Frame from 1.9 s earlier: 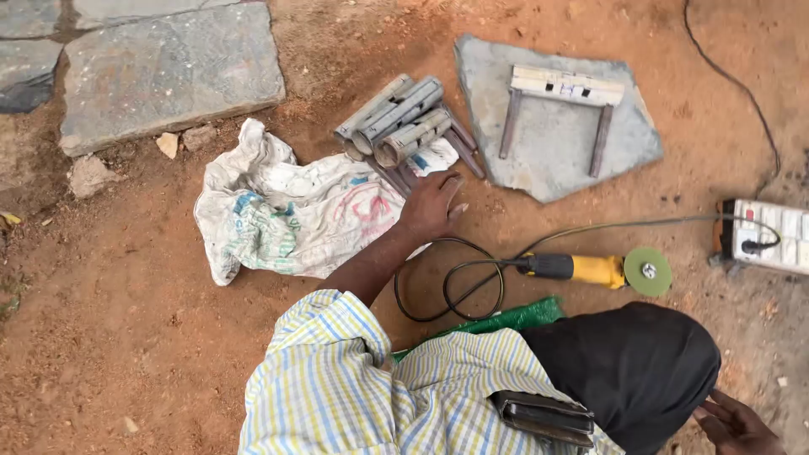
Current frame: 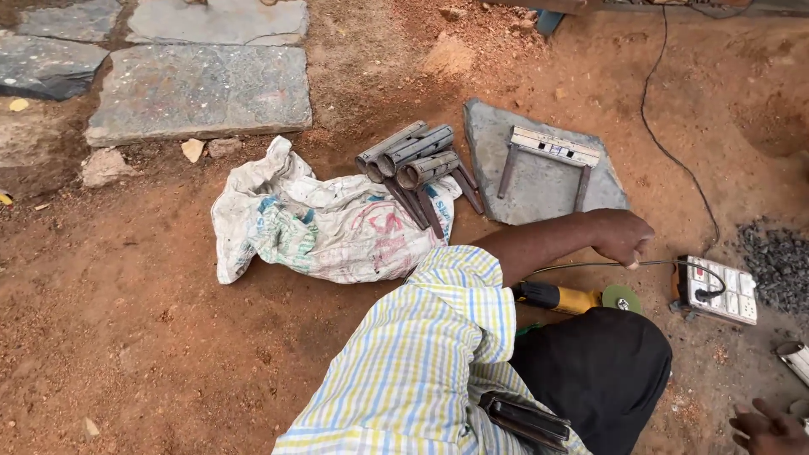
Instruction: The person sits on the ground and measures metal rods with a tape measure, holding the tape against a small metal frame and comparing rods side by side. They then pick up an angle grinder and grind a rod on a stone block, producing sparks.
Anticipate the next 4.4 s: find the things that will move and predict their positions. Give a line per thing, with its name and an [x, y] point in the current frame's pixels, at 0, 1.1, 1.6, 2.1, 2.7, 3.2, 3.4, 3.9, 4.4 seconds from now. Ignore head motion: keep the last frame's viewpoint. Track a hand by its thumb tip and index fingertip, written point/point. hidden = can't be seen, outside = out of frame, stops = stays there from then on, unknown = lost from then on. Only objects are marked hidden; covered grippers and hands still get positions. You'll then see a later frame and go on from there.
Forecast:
small metal frame of slotted pipe with two rod legs: [554, 150] [504, 188] [503, 188] [502, 188] [495, 189] [526, 193] [530, 193] [527, 197] [524, 196]
left hand: [632, 269]/[636, 250] [564, 217]/[571, 190] [566, 221]/[570, 192] [564, 220]/[569, 190] [562, 220]/[565, 189] [491, 179]/[489, 155] [490, 184]/[487, 161] [483, 189]/[479, 166] [480, 189]/[477, 164]
right hand: [745, 405]/[766, 411] [544, 290]/[558, 282] [546, 288]/[557, 282] [536, 292]/[556, 280] [533, 291]/[552, 281] [515, 282]/[530, 264] [465, 278]/[476, 257] [452, 269]/[464, 256] [444, 267]/[463, 251]

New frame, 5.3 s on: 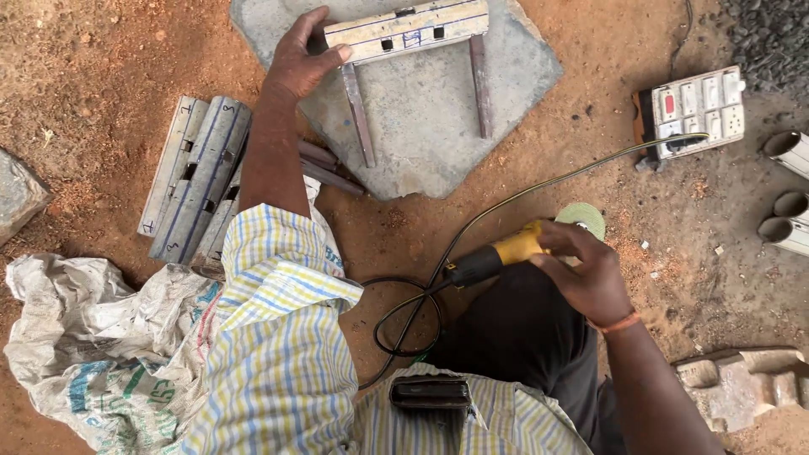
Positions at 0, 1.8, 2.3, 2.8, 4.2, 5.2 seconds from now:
small metal frame of slotted pipe with two rod legs: [410, 33] outside stops
left hand: [354, 53]/[329, 9] [494, 125]/[486, 117] unknown
right hand: [535, 259]/[546, 224] [610, 373]/[623, 355] outside outside outside outside

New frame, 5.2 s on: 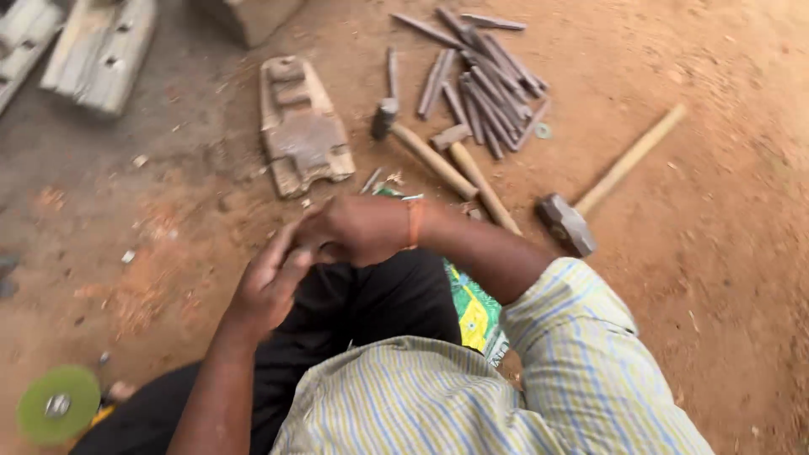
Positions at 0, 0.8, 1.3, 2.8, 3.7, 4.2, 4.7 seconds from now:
white and blue tape measure: hidden [283, 298] [153, 384] [134, 421] [140, 425] [176, 438] [107, 433]
left hand: [301, 252]/[310, 223] [277, 305]/[272, 301] outside outside outside outside outside
right hand: [333, 254]/[317, 247] [278, 301]/[255, 297] [137, 337]/[129, 340] [115, 371]/[109, 376] [117, 377]/[109, 382] [148, 439]/[108, 444] outside/[117, 454]

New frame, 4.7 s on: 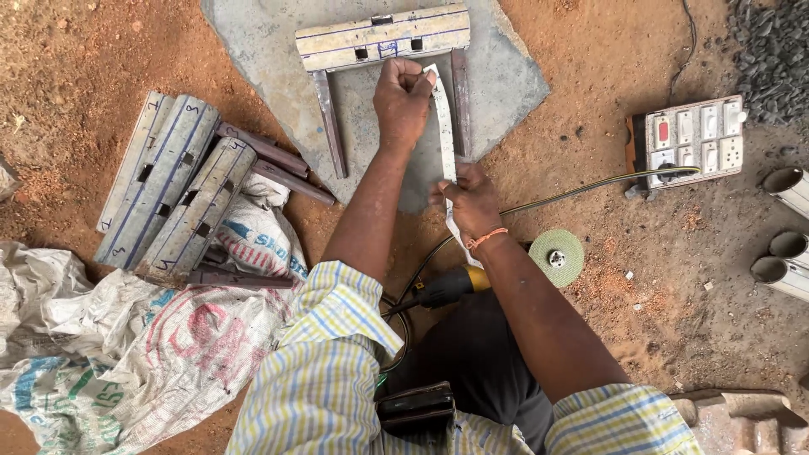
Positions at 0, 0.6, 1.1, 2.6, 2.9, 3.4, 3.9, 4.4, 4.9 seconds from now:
white and blue tape measure: [447, 145] [446, 151] [447, 158] [449, 161] [449, 161] [450, 163] [451, 159] [350, 164] [344, 167]
left hand: [433, 76]/[424, 72] [431, 68]/[421, 74] [434, 64]/[424, 71] [437, 68]/[430, 71] [436, 66]/[428, 71] [438, 66]/[430, 71] [440, 71]/[431, 74] [323, 83]/[310, 80] [336, 88]/[327, 84]
right hand: [441, 181]/[442, 168] [446, 182]/[441, 195] [447, 188]/[438, 200] [451, 189]/[442, 202] [451, 189]/[442, 202] [451, 190]/[443, 203] [452, 195]/[447, 206] [365, 221]/[361, 217] [358, 230]/[354, 221]

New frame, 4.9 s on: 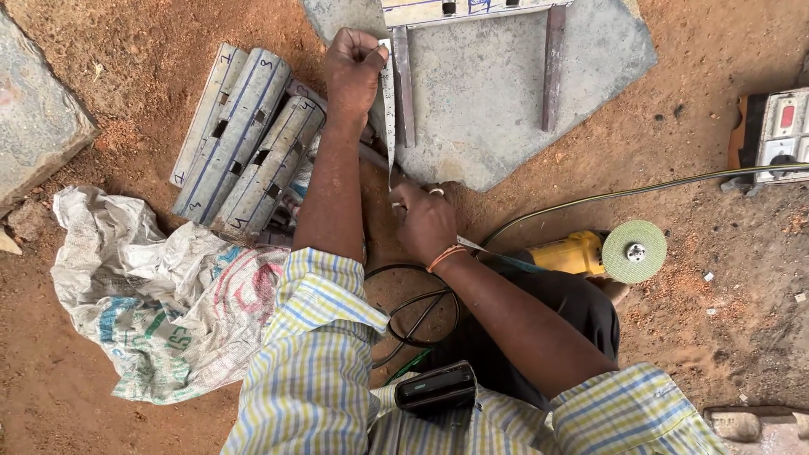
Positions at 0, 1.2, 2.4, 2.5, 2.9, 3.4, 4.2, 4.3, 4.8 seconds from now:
white and blue tape measure: [391, 139] [397, 140] [392, 203] [392, 203] [392, 203] [392, 181] [420, 167] [415, 158] [401, 184]
small metal frame of slotted pipe with two rod legs: [477, 8] [477, 8] [477, 20] [477, 18] [471, 23] [461, 12] stops
left hand: [384, 51]/[375, 46] [388, 44]/[378, 42] [406, 21]/outside [407, 22]/outside [399, 26]/outside [362, 115]/[340, 92] [412, 144]/[404, 110] [404, 117]/[393, 91] [403, 107]/[390, 104]
right hand: [401, 206]/[398, 197] [400, 206]/[404, 194] [410, 169]/[423, 150] [409, 168]/[423, 149] [410, 179]/[420, 156] [433, 229]/[440, 207] [420, 189]/[413, 182] [422, 186]/[413, 184] [414, 224]/[410, 214]

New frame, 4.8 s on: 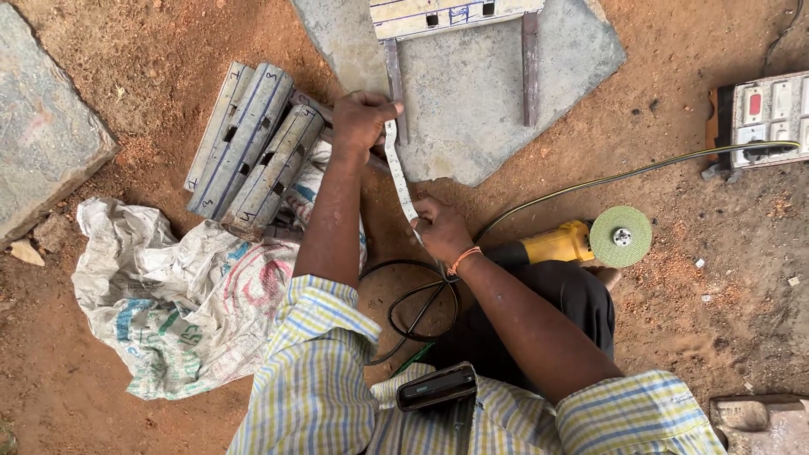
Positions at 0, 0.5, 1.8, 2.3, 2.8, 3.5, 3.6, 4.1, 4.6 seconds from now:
white and blue tape measure: [399, 179] [398, 187] [417, 146] [386, 128] [407, 123] [412, 125] stops
left hand: [401, 105]/[389, 102] [411, 118]/[395, 120] [419, 82]/[419, 88] outside [393, 33]/[392, 24] [401, 30]/[398, 28] stops
right hand: [413, 219]/[410, 210] [414, 219]/[410, 212] [430, 198]/[430, 176] [411, 198]/[405, 169] [426, 194]/[428, 181] [425, 199]/[427, 190] stops

